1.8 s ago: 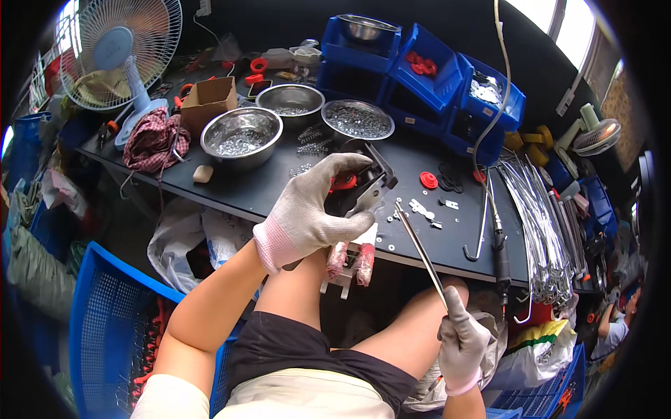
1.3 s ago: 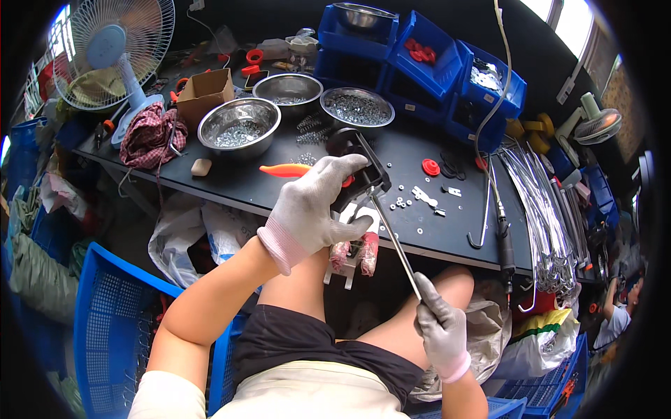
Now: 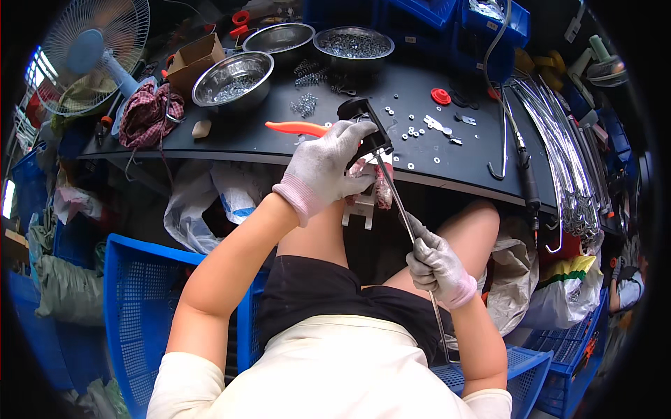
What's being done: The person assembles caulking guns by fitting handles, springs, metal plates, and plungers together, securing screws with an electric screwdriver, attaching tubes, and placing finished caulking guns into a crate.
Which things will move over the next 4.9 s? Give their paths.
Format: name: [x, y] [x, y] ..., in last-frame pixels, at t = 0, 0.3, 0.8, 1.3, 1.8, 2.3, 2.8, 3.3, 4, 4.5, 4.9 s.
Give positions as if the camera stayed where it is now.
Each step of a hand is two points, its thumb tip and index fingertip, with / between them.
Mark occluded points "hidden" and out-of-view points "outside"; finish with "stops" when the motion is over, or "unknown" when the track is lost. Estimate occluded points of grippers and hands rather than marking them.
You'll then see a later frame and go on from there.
black and orange caulking gun handle: [364, 128] [370, 135] [275, 100] [239, 90] [227, 85] [246, 91] [265, 104] [254, 108] [371, 185] [386, 162] [356, 51]
hooked steel plunger rod: [415, 246] [415, 255] [394, 216] [386, 209] [381, 189] [383, 197] [378, 223] [373, 226] [425, 248] [396, 152] [392, 240]
left hand: [361, 173]/[367, 127] [359, 186]/[378, 131] [292, 137]/[284, 88] [252, 106]/[237, 73] [247, 105]/[238, 77] [261, 127]/[257, 79] [273, 132]/[271, 89] [267, 143]/[263, 97] [377, 249]/[356, 179] [386, 225]/[383, 166] [228, 56]/outside
right hand: [417, 241]/[402, 215] [424, 253]/[403, 229] [451, 310]/[449, 283] [466, 323]/[464, 293] [475, 320]/[472, 294] [474, 316]/[471, 285] [438, 317]/[426, 290] [426, 308]/[413, 285] [430, 278]/[428, 235] [415, 207]/[403, 202] [423, 113]/[396, 128]

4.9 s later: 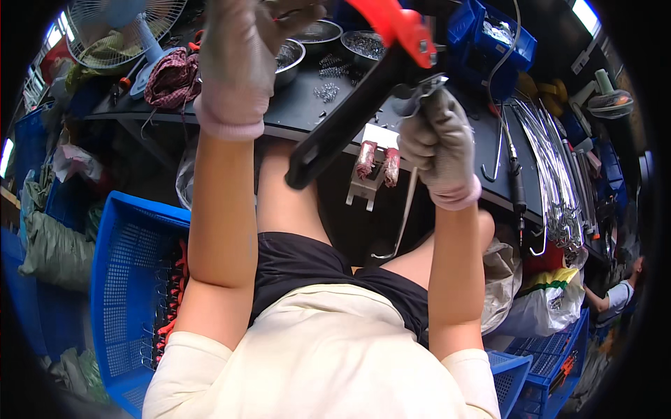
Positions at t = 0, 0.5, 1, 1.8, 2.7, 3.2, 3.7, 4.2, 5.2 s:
black and orange caulking gun handle: [404, 50] [382, 167] [383, 164] [383, 164] [383, 164] [383, 164] [383, 164] [383, 164] [374, 185]
hooked steel plunger rod: [412, 183] [391, 143] [385, 160] [385, 160] [385, 160] [385, 160] hidden hidden [385, 175]
steel coil spring: hidden hidden hidden hidden hidden [354, 58] [378, 146] [384, 169] [383, 179]
orange plastic cup cap: hidden hidden hidden [500, 265] [493, 132] [509, 220] [456, 205] [434, 176] [394, 158]
black rubber ring: hidden hidden hidden hidden hidden [501, 201] [436, 189] [409, 162] [386, 175]
left hand: [319, 31]/outside [401, 151]/[400, 151] [337, 74]/[337, 63] [312, 84]/[329, 75] [324, 68]/[337, 59] [347, 63]/[356, 50] [387, 156]/[379, 135] [384, 179]/[382, 160] [384, 201]/[375, 158]
right hand: [440, 99]/[420, 107] [496, 230]/[492, 223] [443, 296]/[449, 291] [499, 259]/[497, 251] [496, 126]/[496, 121] [510, 192]/[503, 197] [446, 177]/[443, 182] [423, 154]/[420, 160] [402, 179]/[401, 168]

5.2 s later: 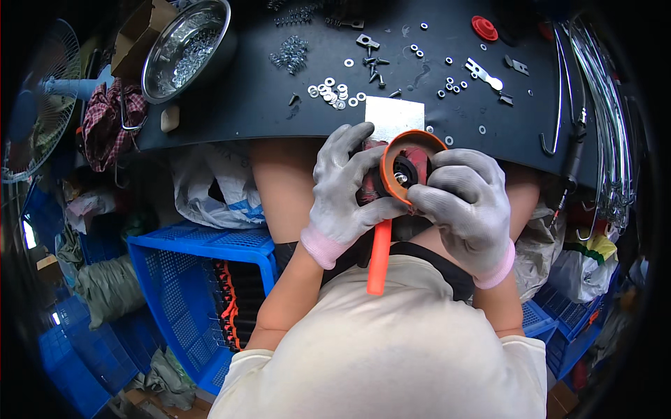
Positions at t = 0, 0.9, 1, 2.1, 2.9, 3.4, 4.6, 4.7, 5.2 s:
hooked steel plunger rod: [402, 178] [396, 178] [394, 179] [385, 186] [385, 188] [388, 184] [390, 184] [388, 184] [392, 179]
orange plastic cup cap: [413, 170] [396, 177] [394, 177] [386, 188] [386, 188] [389, 184] [389, 184] [389, 186] [392, 179]
black rubber disc: hidden [502, 3] outside [384, 188] [384, 188] [387, 184] [388, 184] [386, 186] [392, 180]
left hand: [405, 213]/[384, 147] [411, 205]/[381, 149] [411, 207]/[381, 151] [406, 218]/[371, 158] [402, 215]/[375, 158] [410, 213]/[373, 158] [404, 208]/[375, 159] [401, 208]/[373, 159] [406, 204]/[381, 154]
right hand: [427, 205]/[424, 197] [496, 6]/[494, 2] outside unknown

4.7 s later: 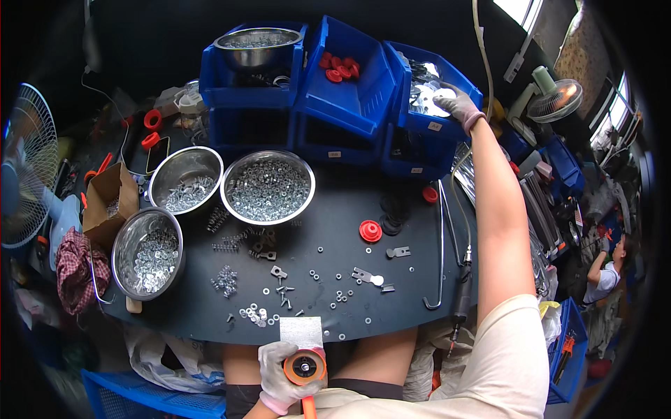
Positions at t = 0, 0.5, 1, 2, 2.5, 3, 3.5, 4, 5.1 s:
black and orange caulking gun handle: [305, 381] [306, 379] [307, 378] [302, 378] [304, 382] outside stops
bunch of round metal plates: [430, 101] [391, 143] [356, 226] [365, 237] stops
black electric screwdriver: [461, 295] [461, 295] [461, 295] [461, 295] [473, 268] [478, 298] [487, 328] [449, 371] [436, 368]
left hand: [318, 378]/[291, 352] [321, 376]/[296, 349] [325, 376]/[295, 347] [323, 370]/[297, 338] [325, 376]/[301, 341] [303, 303]/[295, 293] [302, 334]/[296, 323] [297, 391]/[307, 375] [311, 389]/[296, 380]
right hand: [428, 97]/[433, 85] [392, 138]/[403, 125] [352, 220]/[347, 208] [323, 349]/[322, 340] [461, 267]/[476, 262] [481, 285]/[474, 278] [521, 330]/[510, 306] [469, 402]/[476, 367] [448, 388]/[449, 351]

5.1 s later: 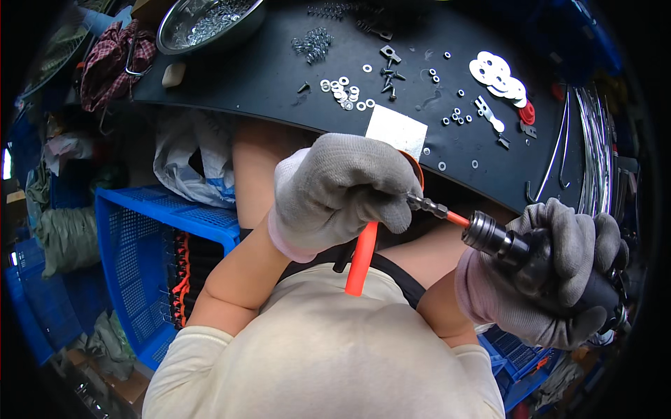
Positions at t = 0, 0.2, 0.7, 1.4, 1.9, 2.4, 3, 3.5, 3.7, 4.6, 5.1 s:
black and orange caulking gun handle: [368, 233] [368, 233] [368, 233] [368, 233] [368, 233] [368, 233] [368, 233] [368, 233] [368, 233] [377, 222] [379, 220]
orange plastic cup cap: [413, 168] [413, 168] [413, 168] [391, 176] [390, 180] [388, 177] [391, 178] [392, 181] [392, 181] [391, 184] [391, 187]
black electric screwdriver: [556, 270] [552, 273] [564, 266] [552, 238] [544, 214] [527, 190] [484, 158] [465, 133] [498, 144] [554, 162] [544, 153]
small steel screw: [409, 198] [417, 209] [436, 181] [423, 189] [408, 190] [394, 169] [381, 164] [367, 163] [375, 165] [385, 173] [383, 179]
left hand: [404, 217]/[392, 189] [411, 236]/[408, 194] [389, 247]/[397, 198] [396, 275]/[408, 194] [382, 239]/[404, 199] [381, 218]/[402, 194] [402, 204]/[390, 168] [404, 204]/[387, 170] [398, 205]/[389, 175] [401, 219]/[395, 145] [401, 217]/[392, 157]
right hand: [591, 305]/[595, 250] [591, 308]/[595, 258] [596, 304]/[607, 258] [590, 259]/[577, 224] [575, 234]/[566, 182] [580, 235]/[547, 99] [544, 179]/[537, 45] [568, 182]/outside [605, 201]/[553, 14] [543, 163]/[562, 159] [488, 120]/[488, 103]

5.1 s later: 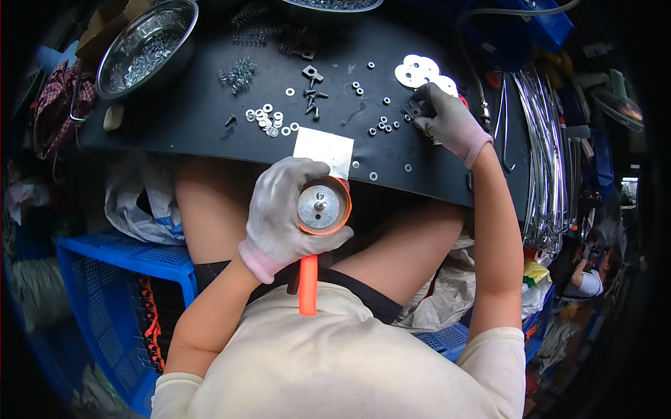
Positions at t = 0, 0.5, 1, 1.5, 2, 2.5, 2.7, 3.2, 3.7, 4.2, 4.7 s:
black and orange caulking gun handle: [313, 239] [310, 259] [307, 259] [308, 258] [311, 233] [311, 233] [311, 233] [311, 233] [311, 233] [311, 267] [318, 264]
hooked steel plunger rod: [320, 206] [335, 200] [336, 201] [324, 204] [322, 197] hidden hidden hidden hidden [341, 197] [353, 196]
orange plastic cup cap: [323, 204] [327, 202] [325, 205] [321, 204] [327, 203] [327, 203] hidden hidden hidden [330, 202] [337, 199]
round metal plate with holes: [319, 206] [324, 203] [323, 205] [317, 205] [323, 205] [323, 205] hidden hidden hidden [327, 204] [335, 202]
black electric screwdriver: [485, 128] [485, 128] [485, 128] [488, 141] [489, 149] [535, 216] [531, 229] [540, 258] [532, 253] [493, 235] [474, 232]
small steel screw: [320, 196] [334, 190] [333, 192] [322, 194] [321, 188] hidden hidden hidden hidden [337, 188] [346, 187]
small steel screw: hidden hidden hidden hidden hidden [366, 157] [366, 211] [341, 216] [338, 221] [325, 206] [304, 218]
flat metal release lever: [415, 111] [344, 207] [348, 218] [419, 112] [412, 139] stops
left hand: [340, 230]/[321, 175] [343, 228]/[330, 168] [344, 219]/[328, 173] [342, 229]/[323, 175] [308, 107]/[316, 102] [357, 162]/[356, 149] [352, 215]/[353, 198] [324, 213]/[320, 202] [326, 218]/[320, 206] [353, 236]/[338, 150] [355, 225]/[337, 158]
right hand: [420, 120]/[419, 104] [367, 209]/[350, 188] [379, 228]/[365, 211] [426, 134]/[431, 125] [481, 153]/[496, 145] [569, 223]/[561, 181] [581, 248]/[575, 198] [577, 305]/[571, 274] [569, 305]/[565, 240] [537, 269]/[518, 207] [514, 300]/[502, 145]

